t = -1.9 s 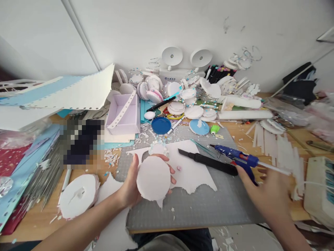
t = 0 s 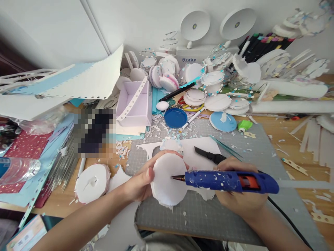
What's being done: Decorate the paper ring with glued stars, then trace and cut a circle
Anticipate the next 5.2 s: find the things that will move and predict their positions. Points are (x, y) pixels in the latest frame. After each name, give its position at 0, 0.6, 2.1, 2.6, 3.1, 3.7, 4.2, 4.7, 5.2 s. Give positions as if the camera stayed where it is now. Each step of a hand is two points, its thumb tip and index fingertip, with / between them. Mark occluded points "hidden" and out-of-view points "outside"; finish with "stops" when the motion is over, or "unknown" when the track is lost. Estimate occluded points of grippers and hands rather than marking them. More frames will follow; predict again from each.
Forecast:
blue hot glue gun: (231, 182) (234, 183) (235, 187) hidden hidden (246, 201) (292, 180) (320, 168) (320, 168)
small pink piece: (196, 176) (196, 176) (196, 176) (196, 176) (196, 176) (196, 176) (196, 176) (196, 176) (205, 161)
left hand: (151, 170)/(181, 157) (149, 170)/(180, 156) (147, 170)/(180, 155) (148, 170)/(180, 155) (152, 173)/(181, 157) (148, 164)/(179, 154) (147, 161)/(178, 152) (145, 155)/(183, 155) (146, 160)/(183, 156)

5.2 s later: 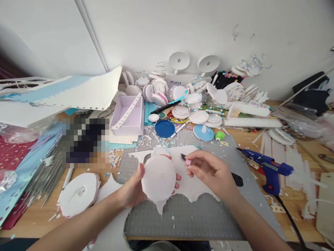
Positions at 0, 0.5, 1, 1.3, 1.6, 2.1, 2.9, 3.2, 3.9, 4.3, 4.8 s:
white foam disc: (159, 178) (162, 177) (163, 179) (166, 180) (167, 180) (167, 181) (166, 179) stops
small pink piece: (188, 162) (185, 168) (185, 169) (177, 181) (173, 183) (173, 183) (171, 178) stops
left hand: (141, 162)/(171, 159) (145, 167)/(172, 160) (146, 170)/(172, 160) (159, 193)/(172, 159) (162, 198)/(174, 161) (163, 198)/(174, 161) (160, 183)/(172, 162) (165, 190)/(171, 161) (166, 188)/(171, 160) (167, 183)/(175, 159) (166, 181)/(173, 162)
right hand: (190, 166)/(187, 161) (186, 172)/(185, 168) (189, 168)/(184, 163) (180, 187)/(178, 184) (178, 188)/(174, 186) (178, 187)/(173, 187) (178, 184)/(171, 178) (178, 185)/(173, 179) (179, 184)/(172, 180) (180, 182)/(175, 181) (179, 187)/(174, 180)

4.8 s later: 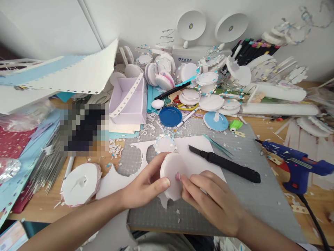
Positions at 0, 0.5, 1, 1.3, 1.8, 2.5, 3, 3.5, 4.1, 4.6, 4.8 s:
small pink piece: (178, 176) (178, 173) (173, 177) (174, 179) (172, 179) (173, 179) (172, 179) (172, 180) (173, 184) stops
left hand: (170, 181)/(179, 156) (171, 179)/(180, 156) (175, 185)/(178, 166) (175, 186)/(179, 164) (174, 185)/(178, 163) (175, 184)/(177, 171) (174, 184)/(177, 168) (174, 188)/(178, 163) (175, 188)/(180, 165) (175, 189)/(177, 176) (176, 194)/(179, 181)
right hand: (185, 184)/(180, 177) (185, 184)/(179, 176) (182, 186)/(174, 178) (181, 186)/(173, 180) (183, 186)/(174, 184) (183, 188)/(174, 181) (183, 186)/(175, 185) (182, 188)/(176, 186) (182, 195)/(176, 186) stops

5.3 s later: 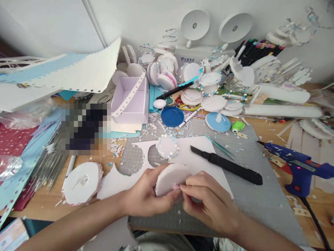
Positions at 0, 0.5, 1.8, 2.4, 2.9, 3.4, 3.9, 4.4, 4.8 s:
white foam disc: (173, 178) (171, 182) (161, 210) (159, 207) (159, 169) (160, 153) (161, 157) (162, 171) (166, 180)
blue hot glue gun: (301, 166) (301, 166) (301, 166) (301, 166) (301, 166) (321, 157) outside (240, 169) (235, 177)
small pink piece: (176, 187) (173, 186) (162, 205) (160, 201) (157, 164) (159, 150) (160, 154) (167, 169) (171, 177)
foam disc with star-decorated paper spiral: (168, 147) (168, 147) (167, 150) (179, 156) (188, 160) stops
left hand: (179, 192)/(181, 173) (178, 186)/(177, 176) (168, 210)/(176, 185) (167, 205)/(171, 183) (158, 157)/(168, 151) (146, 140)/(169, 137) (143, 142)/(172, 143) (146, 149)/(179, 155) (154, 164)/(184, 160)
right hand: (186, 191)/(179, 190) (210, 175)/(209, 180) (174, 161)/(178, 136) (185, 165)/(191, 137) (272, 203)/(284, 205) unknown

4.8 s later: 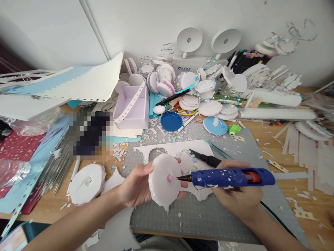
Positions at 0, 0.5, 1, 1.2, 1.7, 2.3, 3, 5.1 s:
white foam disc: (165, 180) (165, 180) (165, 179) (165, 179) (165, 179) (166, 180) (165, 179) (151, 163)
blue hot glue gun: (232, 178) (227, 178) (229, 180) (230, 182) (230, 181) (235, 189) (247, 184) (304, 162)
small pink piece: (170, 178) (171, 178) (171, 178) (170, 178) (169, 178) (170, 178) (170, 178) (154, 158)
left hand: (154, 165)/(182, 162) (157, 167)/(184, 164) (157, 165)/(183, 163) (156, 165)/(183, 162) (155, 165)/(183, 162) (155, 165)/(183, 162) (155, 165)/(183, 164) (134, 146)/(167, 147)
right hand: (209, 173)/(219, 177) (210, 173)/(216, 174) (210, 173)/(219, 177) (211, 173)/(219, 176) (212, 173)/(222, 175) (212, 179)/(222, 180) (216, 176)/(229, 176) (274, 168)/(301, 191)

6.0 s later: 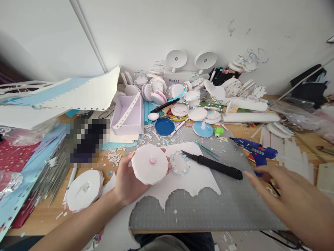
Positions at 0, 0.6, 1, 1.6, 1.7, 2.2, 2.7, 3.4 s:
white foam disc: (150, 165) (149, 165) (166, 175) (165, 176) (164, 176) (163, 171) (165, 167) (171, 162)
small pink piece: (152, 160) (152, 162) (171, 171) hidden hidden hidden hidden hidden
foam disc with star-decorated paper spiral: (180, 163) (183, 164) (187, 168) (182, 176) (181, 176) (178, 171) (166, 174) (172, 179)
left hand: (135, 152)/(165, 151) (134, 152)/(160, 148) (157, 170)/(169, 159) (160, 173)/(170, 159) (161, 173)/(171, 159) (159, 161)/(173, 160) (156, 154)/(169, 156) (165, 180)/(168, 161)
right hand: (245, 176)/(254, 174) (178, 175)/(181, 151) (193, 182)/(186, 155) (178, 196)/(181, 162) (178, 195)/(181, 163) (175, 195)/(178, 155) (180, 175)/(177, 154) (180, 173)/(183, 155)

